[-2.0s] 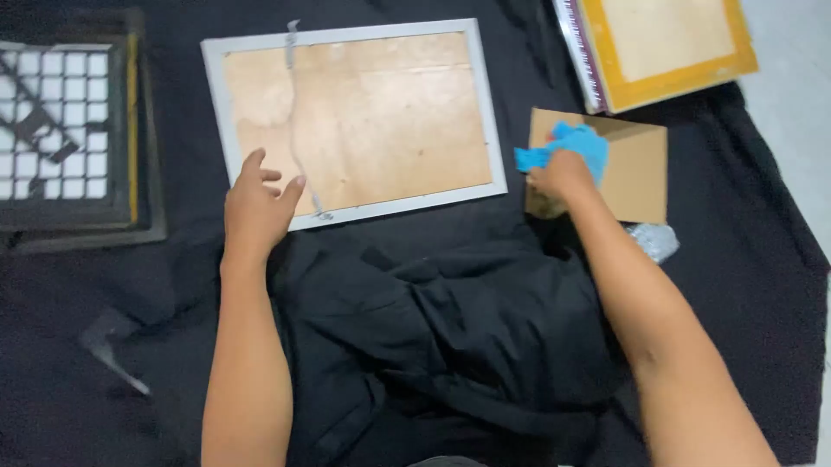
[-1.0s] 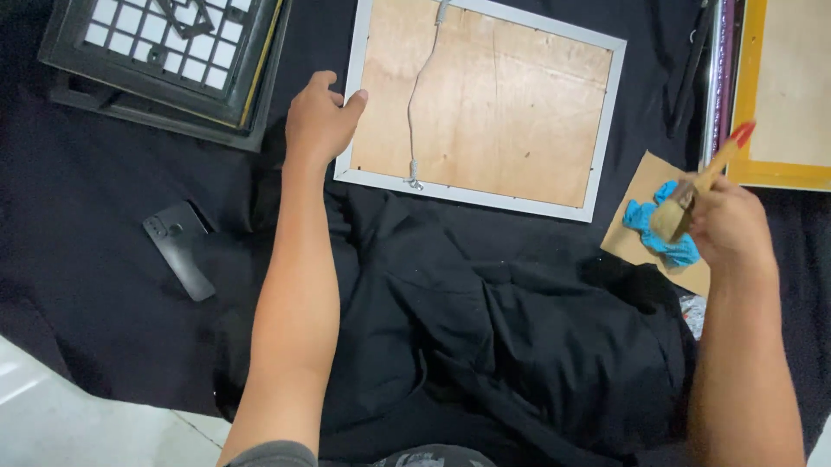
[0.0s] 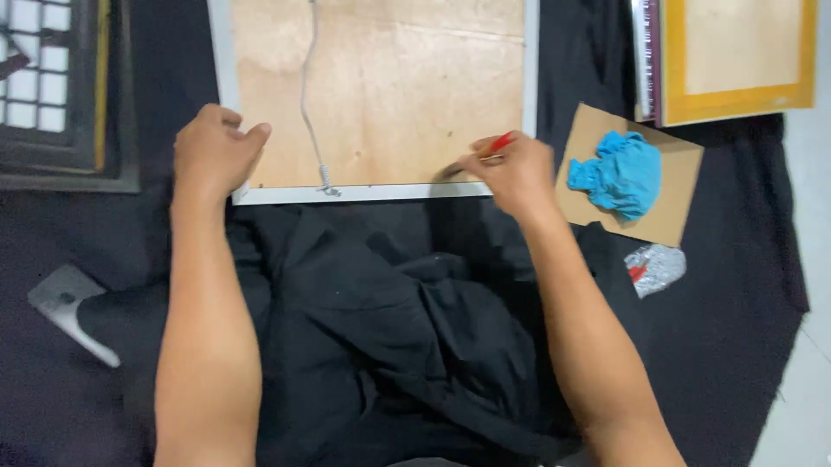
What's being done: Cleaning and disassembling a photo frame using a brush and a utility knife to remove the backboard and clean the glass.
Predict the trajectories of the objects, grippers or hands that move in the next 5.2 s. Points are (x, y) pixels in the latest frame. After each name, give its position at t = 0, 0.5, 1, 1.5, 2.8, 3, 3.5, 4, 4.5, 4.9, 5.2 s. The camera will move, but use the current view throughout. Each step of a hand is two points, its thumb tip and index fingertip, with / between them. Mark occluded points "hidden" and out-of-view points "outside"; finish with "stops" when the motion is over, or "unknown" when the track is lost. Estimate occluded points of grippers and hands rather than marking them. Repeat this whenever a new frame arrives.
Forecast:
paintbrush with red-tipped wooden handle: (475, 157) (495, 140) (508, 149) (514, 133) (190, 145) (215, 200) (189, 112) outside outside outside outside
left hand: (261, 131)/(233, 126) (273, 139)/(261, 153) (262, 124)/(246, 139) (192, 76)/(190, 79) (62, 110)/(95, 92) (55, 112)/(86, 95) (52, 106)/(96, 97) (85, 105)/(121, 90) (121, 101)/(148, 93) (207, 112)/(199, 106) (225, 114)/(212, 108)
right hand: (463, 162)/(479, 156) (498, 140)/(519, 145) (495, 148)/(522, 157) (512, 129)/(521, 126) (208, 145)/(202, 142) (211, 200)/(224, 186) (209, 105)/(198, 99) outside outside outside outside

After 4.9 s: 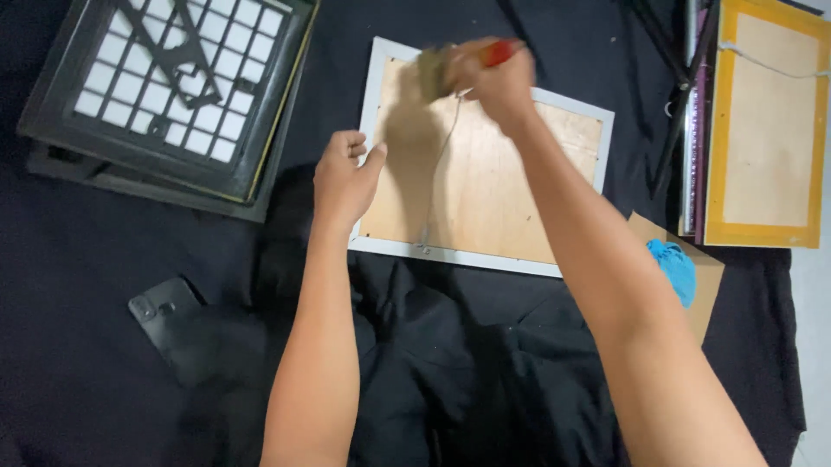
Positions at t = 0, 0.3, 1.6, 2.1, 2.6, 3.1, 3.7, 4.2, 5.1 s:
paintbrush with red-tipped wooden handle: (465, 64) (518, 50) (626, 206) (575, 264) (514, 269) (428, 250) (407, 139) (370, 87) (387, 172)
left hand: (380, 151)/(362, 143) (387, 154)/(366, 146) (383, 143)/(364, 142) (354, 128)/(347, 125) (348, 130)/(343, 122) (328, 128)/(325, 118) (303, 129)/(308, 121) (290, 124)/(291, 120) (315, 127)/(313, 123)
right hand: (463, 68)/(456, 59) (518, 35)/(534, 38) (617, 204)/(624, 201) (569, 265)/(568, 262) (510, 271)/(512, 266) (419, 255)/(426, 242) (407, 139)/(400, 133) (365, 90)/(375, 89) (382, 182)/(381, 178)

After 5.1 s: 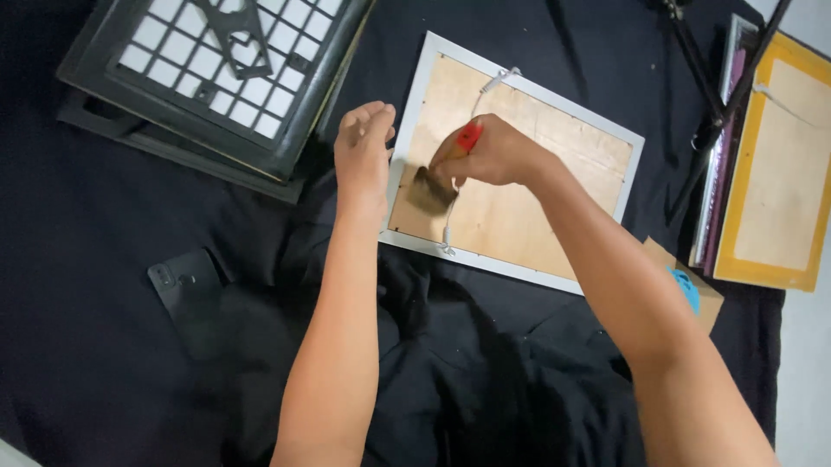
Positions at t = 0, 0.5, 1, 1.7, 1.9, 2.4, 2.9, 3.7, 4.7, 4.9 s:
paintbrush with red-tipped wooden handle: (448, 163) (598, 241) (529, 233) (557, 232) (619, 238) (619, 244) (632, 213) (595, 218) (550, 205) (508, 178)
white hanging cord: (454, 195) (478, 154) (490, 149) (480, 143) (480, 144) (475, 146) (480, 143) (478, 152) (487, 152) (489, 155)
left hand: (391, 108)/(382, 104) (461, 208)/(444, 204) (464, 206)/(456, 200) (449, 193)/(436, 186) (446, 195)/(436, 187) (450, 190)/(433, 184) (461, 188)/(453, 180) (453, 193)/(448, 190) (461, 192)/(458, 190) (464, 193)/(457, 191)
right hand: (442, 173)/(440, 169) (604, 228)/(594, 235) (537, 236)/(527, 226) (565, 240)/(553, 228) (628, 235)/(622, 236) (631, 248)/(620, 240) (642, 222)/(636, 209) (603, 220)/(605, 213) (569, 213)/(566, 201) (526, 183)/(519, 174)

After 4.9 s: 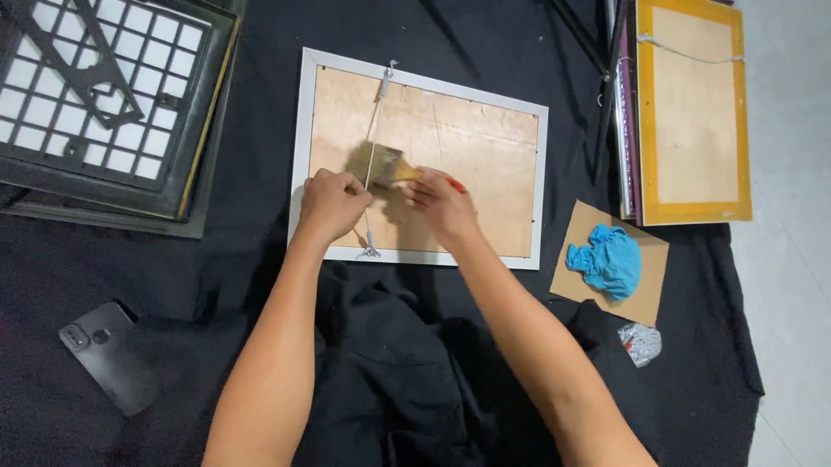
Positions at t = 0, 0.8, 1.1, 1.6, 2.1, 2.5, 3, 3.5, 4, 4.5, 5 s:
paintbrush with red-tipped wooden handle: (408, 174) (481, 159) (431, 152) (478, 118) (557, 119) (571, 125) (574, 232) (563, 219) (541, 219) (574, 224) (409, 233)
left hand: (363, 199)/(360, 197) (363, 193)/(359, 194) (374, 194)/(365, 196) (370, 195)/(362, 195) (372, 196)/(364, 196) (371, 199)/(360, 198) (365, 199)/(355, 196) (369, 194)/(362, 188) (363, 198)/(355, 187) (329, 169)/(311, 155) (288, 141)/(270, 133)
right hand: (425, 175)/(419, 167) (500, 160)/(498, 154) (452, 150)/(446, 149) (491, 116)/(490, 119) (571, 119)/(566, 116) (583, 126)/(579, 120) (582, 232)/(577, 225) (569, 223)/(563, 213) (548, 223)/(541, 214) (582, 224)/(580, 221) (426, 239)/(417, 227)

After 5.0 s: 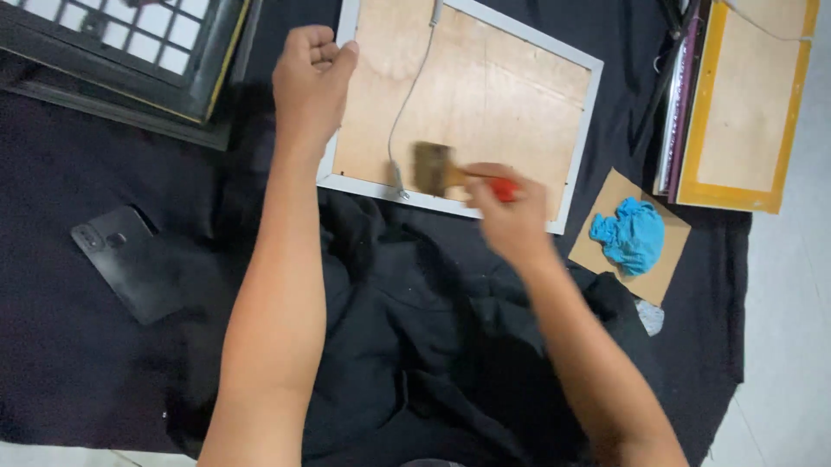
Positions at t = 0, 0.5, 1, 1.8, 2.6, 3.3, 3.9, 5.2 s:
paintbrush with red-tipped wooden handle: (458, 176) (372, 148) outside (488, 171) (559, 195) (404, 17) (591, 259) (574, 260)
blue cloth: (630, 235) (630, 235) (630, 235) (630, 235) (630, 235) (630, 235) (630, 235) (685, 174)
left hand: (351, 50)/(331, 38) (301, 36)/(290, 26) (277, 27)/(281, 23) (308, 37)/(310, 30) (333, 50)/(329, 46) (335, 48)/(325, 46) (343, 55)/(334, 53) (394, 97)/(387, 85)
right hand: (476, 185)/(468, 172) (388, 152)/(383, 146) outside (497, 178)/(493, 169) (572, 204)/(564, 196) (413, 13)/(408, 9) (579, 273)/(588, 249) (763, 168)/(741, 146)

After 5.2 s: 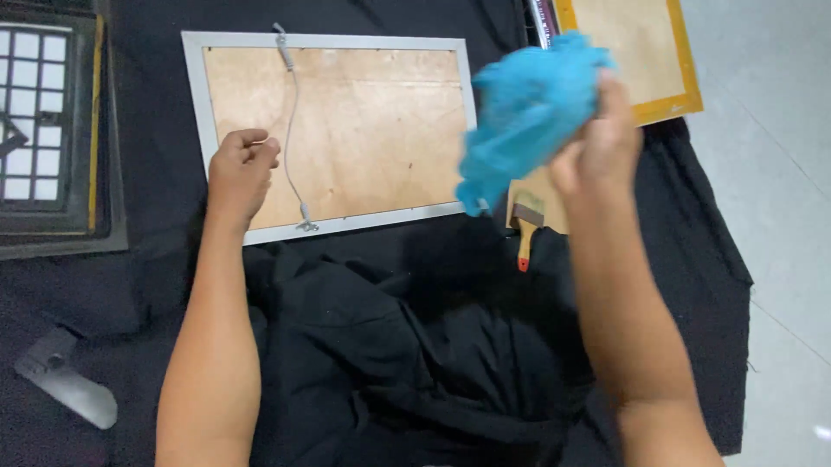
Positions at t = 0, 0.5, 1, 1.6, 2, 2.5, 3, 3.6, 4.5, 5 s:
paintbrush with red-tipped wooden handle: (526, 228) (526, 228) (526, 228) (526, 228) (526, 228) (526, 228) (526, 228) (516, 256) (434, 200) (438, 121)
blue cloth: (532, 114) (379, 153) (276, 156) (423, 150) (422, 117) (409, 89) (496, 168) stops
left hand: (272, 147)/(266, 137) (239, 155)/(207, 145) (241, 175)/(183, 151) (244, 172)/(186, 146) (246, 172)/(186, 146) (242, 175)/(182, 147) (243, 183)/(184, 158) (333, 230)/(293, 179) (421, 197)/(424, 175) (441, 142)/(426, 140)
right hand: (606, 78)/(585, 63) (393, 158)/(400, 142) (277, 209)/(273, 171) (412, 179)/(419, 158) (406, 129)/(420, 108) (398, 108)/(411, 89) (508, 165)/(513, 156) (516, 270)/(508, 267) (466, 162)/(453, 169) (484, 151)/(494, 130)

